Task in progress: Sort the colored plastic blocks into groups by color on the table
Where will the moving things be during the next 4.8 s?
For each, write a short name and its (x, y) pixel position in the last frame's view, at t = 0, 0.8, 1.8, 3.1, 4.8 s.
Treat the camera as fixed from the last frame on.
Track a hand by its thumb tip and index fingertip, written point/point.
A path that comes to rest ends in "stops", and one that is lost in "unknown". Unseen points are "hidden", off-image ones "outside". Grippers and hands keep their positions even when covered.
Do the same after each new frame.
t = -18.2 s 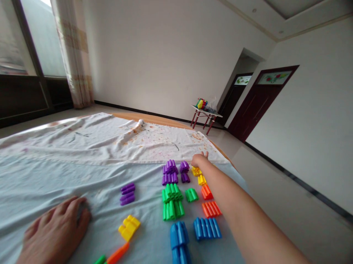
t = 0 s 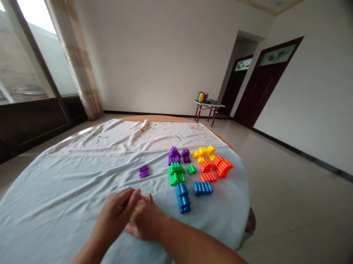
small green block: hidden (134, 222) (156, 186) (175, 166) (175, 166)
single orange peg block: hidden hidden (150, 199) (146, 204) (197, 170)
left hand: (140, 194)/(139, 205) (116, 187)/(115, 195) stops
right hand: (125, 227)/(123, 217) (131, 233)/(126, 215) (160, 193)/(155, 178) (150, 212)/(141, 207) (199, 176)/(198, 172)

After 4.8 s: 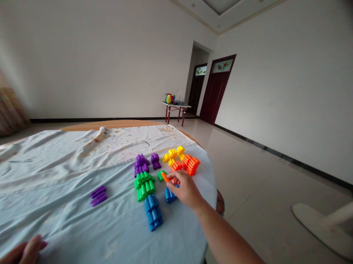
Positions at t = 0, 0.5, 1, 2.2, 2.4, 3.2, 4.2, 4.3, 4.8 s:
single orange peg block: (165, 177) (179, 177) hidden hidden hidden hidden hidden hidden hidden
purple two-peg block: (98, 192) (98, 192) (98, 192) (106, 211) (102, 211) (133, 169) (136, 171) stops
purple two-peg block: (99, 200) (99, 200) (99, 200) (99, 200) (99, 200) (99, 200) (99, 200) (99, 200) (86, 227)
right hand: (168, 183)/(167, 179) (181, 179)/(179, 177) (170, 179)/(167, 177) (96, 211)/(108, 201) (105, 214)/(95, 209) (135, 174)/(130, 169) (132, 174)/(123, 176) (114, 192)/(104, 192) (93, 229)/(82, 224)

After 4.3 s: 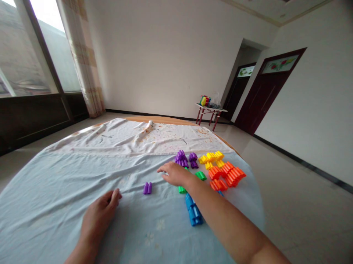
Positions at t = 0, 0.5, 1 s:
purple two-peg block: (148, 188) (146, 194) (171, 168)
right hand: (164, 175)/(156, 172) (148, 198)/(141, 191) (173, 174)/(166, 167)

